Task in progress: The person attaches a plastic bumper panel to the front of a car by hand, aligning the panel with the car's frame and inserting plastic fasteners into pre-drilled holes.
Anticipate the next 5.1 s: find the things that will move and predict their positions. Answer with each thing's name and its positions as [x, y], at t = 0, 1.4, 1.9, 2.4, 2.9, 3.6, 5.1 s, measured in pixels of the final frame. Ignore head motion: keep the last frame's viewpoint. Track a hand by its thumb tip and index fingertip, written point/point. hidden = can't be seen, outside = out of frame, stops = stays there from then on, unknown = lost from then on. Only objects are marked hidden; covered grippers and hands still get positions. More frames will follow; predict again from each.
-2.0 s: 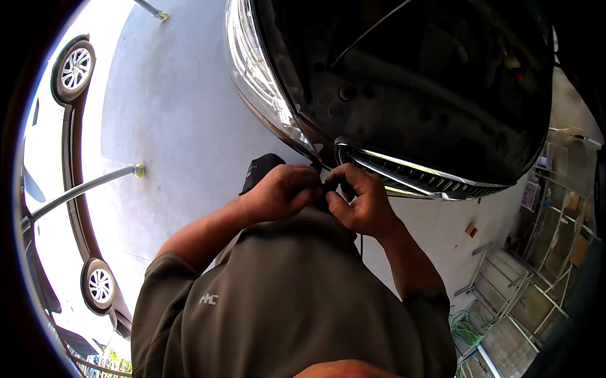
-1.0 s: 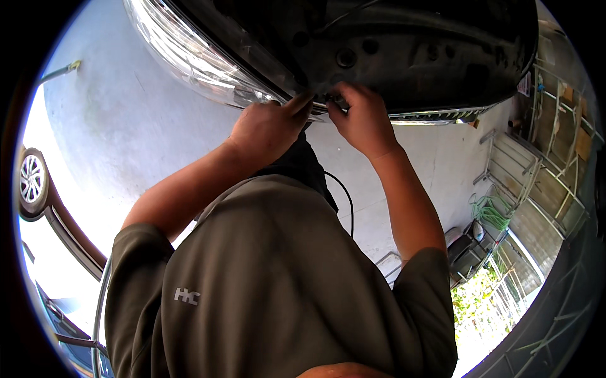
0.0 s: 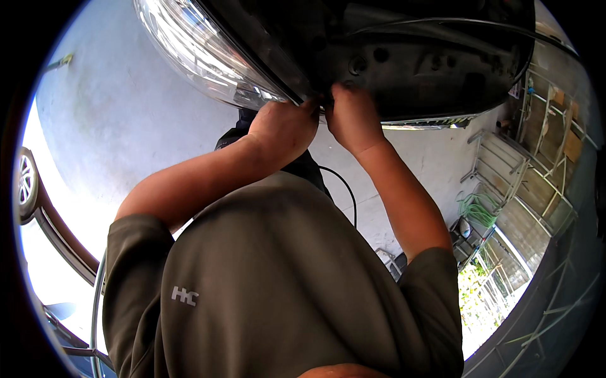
handful of black plastic fasteners: hidden [325, 128] [372, 174] [402, 204] [392, 213] hidden hidden
black plastic push fastener: hidden hidden [390, 173] [409, 209] [398, 210] [292, 88] hidden
left hand: [301, 123]/[310, 108] [324, 137]/[325, 105] [380, 153]/[380, 146] [402, 212]/[402, 203] [386, 220]/[387, 217] [266, 100]/[269, 93] outside
right hand: [331, 107]/[334, 99] [332, 161]/[335, 148] [394, 183]/[396, 170] [413, 215]/[420, 209] [401, 213]/[406, 207] [297, 100]/[295, 86] outside

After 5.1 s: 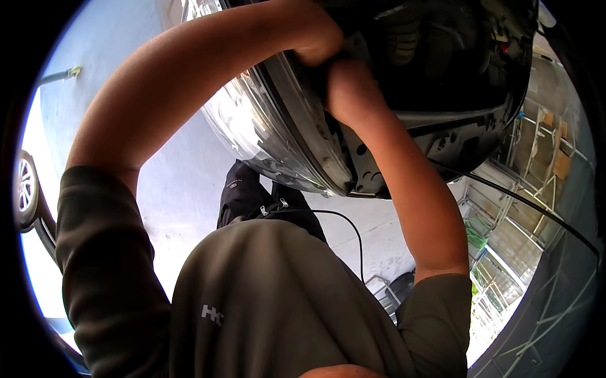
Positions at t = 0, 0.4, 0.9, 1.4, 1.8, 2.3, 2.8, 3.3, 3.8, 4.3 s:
handful of black plastic fasteners: hidden hidden hidden [409, 277] [435, 262] [476, 241] [487, 208] [503, 164] [513, 112] [502, 125]
small metal clip: hidden hidden [397, 210] [430, 261] [439, 277] [478, 247] [490, 211] [505, 168] [506, 136] [495, 117]
left hand: [307, 56]/[311, 58] [308, 49]/[309, 51] [364, 77]/[363, 72] [419, 275]/[412, 272] [441, 259]/[437, 259] [478, 239]/[475, 241] [487, 210]/[486, 208] [504, 166]/[502, 165] [516, 111]/[512, 109] [503, 127]/[500, 126]
right hand: [331, 89]/[331, 82] [329, 83]/[325, 79] [393, 220]/[416, 196] [412, 286]/[434, 273] [437, 279]/[448, 274] [477, 250]/[480, 246] [491, 214]/[488, 209] [505, 171]/[504, 169] [507, 137]/[505, 136] [496, 117]/[493, 117]

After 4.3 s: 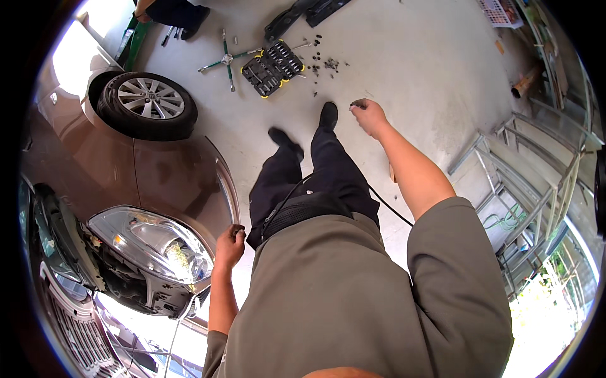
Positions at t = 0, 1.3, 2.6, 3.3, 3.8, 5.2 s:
handful of black plastic fasteners: [237, 230] [287, 155] [300, 183] [332, 231] [346, 253] hidden
small metal clip: [352, 106] [334, 89] hidden hidden hidden hidden
left hand: [241, 232]/[242, 230] [285, 150]/[290, 153] [296, 175]/[300, 174] [287, 229]/[289, 224] [343, 256]/[345, 249] [198, 315]/[191, 312]
right hand: [351, 108]/[352, 107] [333, 83]/[333, 84] [404, 88]/[400, 88] [396, 114]/[394, 113] [246, 107]/[248, 101] [196, 291]/[186, 284]

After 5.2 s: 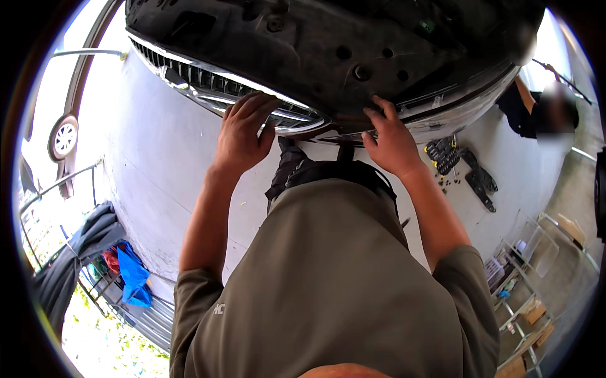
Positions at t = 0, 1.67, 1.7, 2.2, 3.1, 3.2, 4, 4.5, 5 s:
left hand: [270, 120]/[278, 101] [357, 32]/[362, 15] [357, 30]/[362, 14] [343, 5]/outside [203, 156]/[208, 153] [213, 176]/[219, 176] [191, 186]/[197, 187] [146, 114]/[152, 113] [141, 166]/[146, 168]
right hand: [366, 137]/[368, 113] [434, 56]/[436, 39] [431, 55]/[433, 36] [346, 86]/[345, 73] [336, 119]/[333, 118] [335, 119]/[333, 119] [242, 26]/[241, 23] [193, 43]/[195, 40] [163, 13]/[168, 10]

